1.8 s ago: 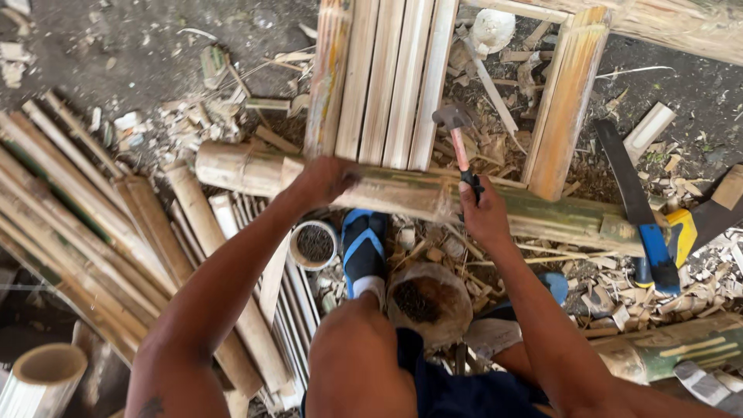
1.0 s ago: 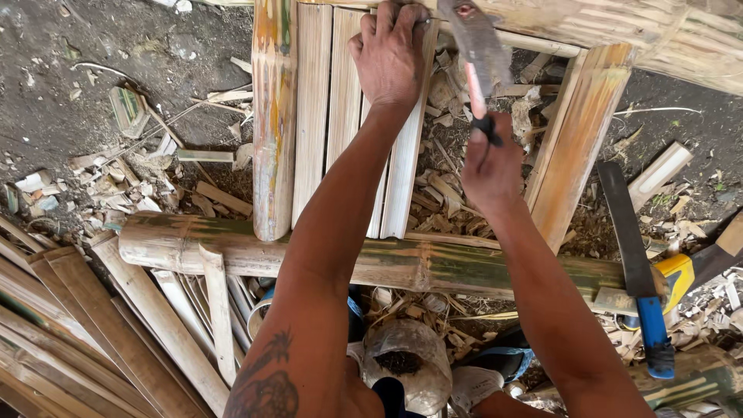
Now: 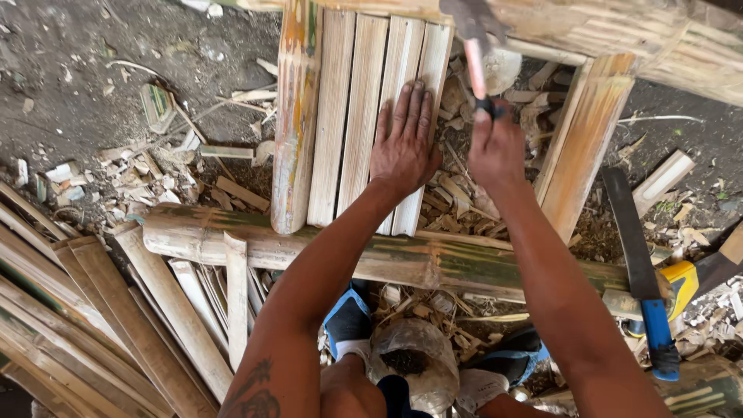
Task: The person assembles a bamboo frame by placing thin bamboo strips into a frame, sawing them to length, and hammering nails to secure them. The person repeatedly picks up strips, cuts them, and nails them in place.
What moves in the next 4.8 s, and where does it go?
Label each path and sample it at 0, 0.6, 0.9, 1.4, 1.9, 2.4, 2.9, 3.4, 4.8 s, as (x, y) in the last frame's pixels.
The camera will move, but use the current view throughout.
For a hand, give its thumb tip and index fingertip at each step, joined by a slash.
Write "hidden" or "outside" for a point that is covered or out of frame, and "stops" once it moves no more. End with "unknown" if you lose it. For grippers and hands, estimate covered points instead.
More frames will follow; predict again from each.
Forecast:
claw hammer: (478, 75) (475, 80) (473, 76) (365, 157) (345, 175) stops
thin bamboo strip with tan inner face: (237, 300) (237, 300) (237, 300) (237, 300) (222, 290) (308, 182) (433, 171) (436, 176) (444, 163)
left hand: (439, 146)/(426, 90) (437, 150)/(424, 93) (436, 150)/(422, 98) (295, 291)/(293, 279) (208, 367)/(198, 344) (275, 281)/(245, 234) (413, 184)/(463, 197) (422, 166)/(465, 183) (420, 227)/(458, 212)
right hand: (481, 112)/(478, 117) (478, 125)/(475, 141) (473, 116)/(476, 123) (345, 228)/(358, 206) (341, 289)/(343, 276) (481, 282)/(492, 261) (451, 287)/(454, 282) (432, 276)/(430, 277) (429, 274)/(427, 280)

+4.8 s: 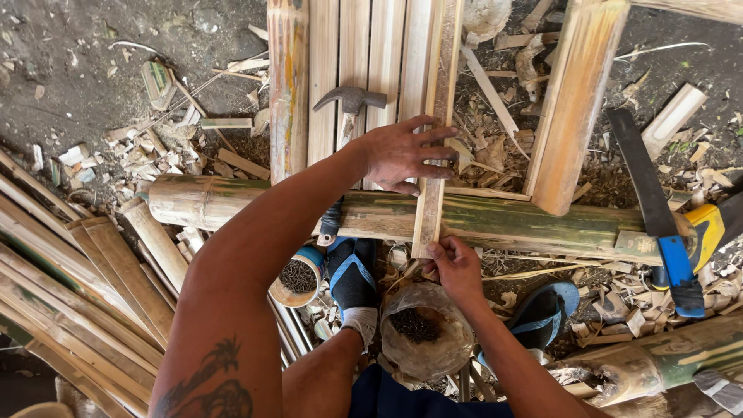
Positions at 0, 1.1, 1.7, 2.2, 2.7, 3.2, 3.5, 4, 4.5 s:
blue-handled machete: (656, 214) (683, 225) (603, 259) (604, 250) (681, 208) (682, 239) (673, 203) (652, 202) (659, 224)
thin bamboo strip with tan inner face: (438, 134) (510, 251) (530, 261) (552, 263) (644, 265) (666, 238) (656, 240) (563, 251) (472, 146)
left hand: (414, 196)/(450, 176) (613, 269)/(570, 243) (633, 286)/(598, 243) (546, 301)/(538, 259) (606, 330)/(599, 304) (585, 310)/(585, 290) (584, 324)/(588, 299) (557, 287)/(550, 267) (398, 235)/(392, 228)
right hand: (430, 245)/(431, 252) (641, 299)/(680, 295) (630, 319)/(653, 305) (631, 308)/(648, 304) (682, 297)/(690, 292) (712, 296)/(717, 294) (693, 296)/(727, 289) (685, 264)/(710, 255) (455, 219)/(458, 214)

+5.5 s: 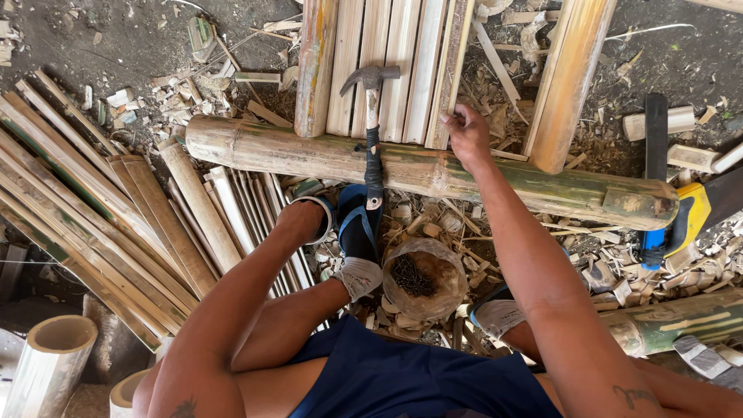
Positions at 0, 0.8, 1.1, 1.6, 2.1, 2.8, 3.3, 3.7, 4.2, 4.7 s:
blue-handled machete: (656, 180) (656, 180) (678, 169) outside outside (683, 182) (668, 183) (701, 175) (685, 174) (685, 174)
thin bamboo strip with tan inner face: (453, 64) (655, 154) (623, 195) (623, 201) (623, 203) (619, 202) (618, 206) (579, 210) (466, 71) (453, 61)
left hand: (312, 222)/(313, 220) (588, 161)/(610, 149) (603, 186)/(613, 178) (594, 188)/(612, 179) (590, 191)/(603, 184) (597, 192)/(615, 180) (593, 192)/(610, 180) (583, 165)/(574, 162) (388, 170)/(378, 181) (318, 220)/(317, 220)
right hand: (441, 118)/(443, 115) (726, 187)/(716, 180) (671, 228)/(699, 218) outside outside (664, 229)/(680, 227) (646, 236)/(658, 234) (637, 212)/(662, 198) (447, 111)/(453, 99) (442, 110)/(447, 109)

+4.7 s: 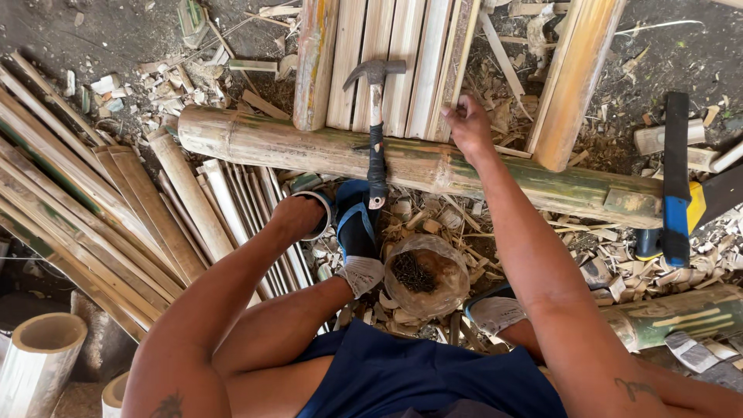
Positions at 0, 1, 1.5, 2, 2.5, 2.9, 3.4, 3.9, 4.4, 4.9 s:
claw hammer: (376, 128) (376, 128) (435, 122) (485, 179) (479, 174) (481, 177) (479, 169) (467, 174) (429, 166) (428, 156)
left hand: (310, 218)/(309, 218) (304, 232)/(317, 221) (367, 136)/(370, 134) (441, 143)/(443, 137) (446, 139)/(454, 125) (440, 142)/(442, 140) (432, 129)/(457, 99) (423, 128)/(451, 94) (330, 205)/(331, 204) (318, 223)/(329, 211)
right hand: (442, 109)/(447, 108) (438, 103)/(458, 87) (435, 164)/(437, 143) (490, 212)/(494, 196) (476, 203)/(483, 187) (482, 206)/(487, 194) (477, 197)/(486, 183) (473, 199)/(482, 192) (436, 192)/(444, 183) (433, 184)/(439, 175)

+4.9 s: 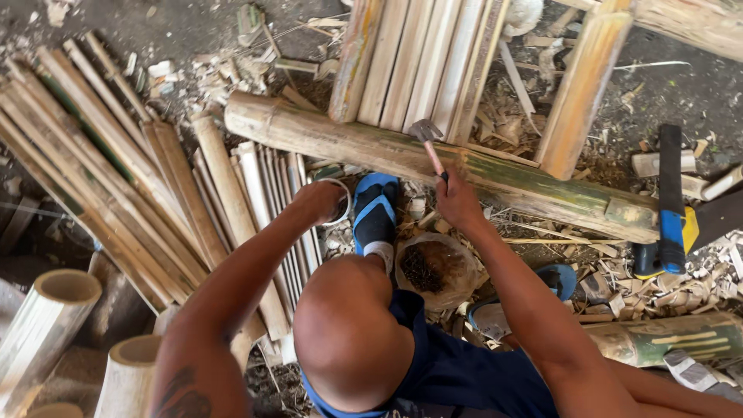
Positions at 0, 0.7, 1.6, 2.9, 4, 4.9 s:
claw hammer: (435, 160) (525, 39) (546, 9) (526, 16) (386, 134) (386, 134)
left hand: (330, 210)/(340, 201) outside (498, 53)/outside (486, 57)/(481, 10) (304, 261)/(306, 261) (272, 273)/(276, 269)
right hand: (439, 181)/(444, 175) (525, 49)/(525, 54) (544, 20)/(540, 24) (523, 32)/(524, 33) (365, 204)/(358, 194) (397, 236)/(384, 223)

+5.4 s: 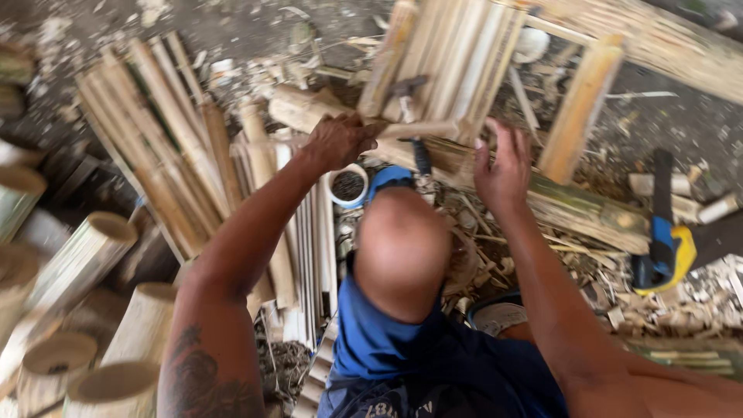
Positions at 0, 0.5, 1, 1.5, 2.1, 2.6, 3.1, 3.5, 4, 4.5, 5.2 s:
blue-handled machete: (662, 215) (662, 215) (662, 215) (662, 215) (662, 215) (657, 208) (596, 216) (586, 206) (594, 212) (673, 197) (623, 229)
thin bamboo strip with white inner face: (360, 135) (507, 94) (504, 106) (504, 103) (512, 100) (527, 151) (551, 200) (552, 199) (561, 200) (647, 202) (595, 226)
left hand: (371, 147)/(382, 122) (495, 99)/(514, 113) (493, 99)/(522, 111) (475, 133)/(515, 124) (487, 134)/(522, 124) (582, 181)/(569, 157) (610, 213)/(590, 180) (608, 215)/(592, 184) (523, 213)/(529, 195) (567, 244)/(573, 230) (557, 256)/(564, 243)
right hand: (482, 142)/(490, 123) (477, 174)/(470, 182) (478, 170)/(467, 183) (475, 170)/(470, 188) (488, 176)/(476, 189) (653, 229)/(695, 220) (609, 250)/(630, 243) (603, 247)/(614, 248) (610, 239)/(617, 243) (657, 233)/(678, 234) (647, 236)/(668, 241)

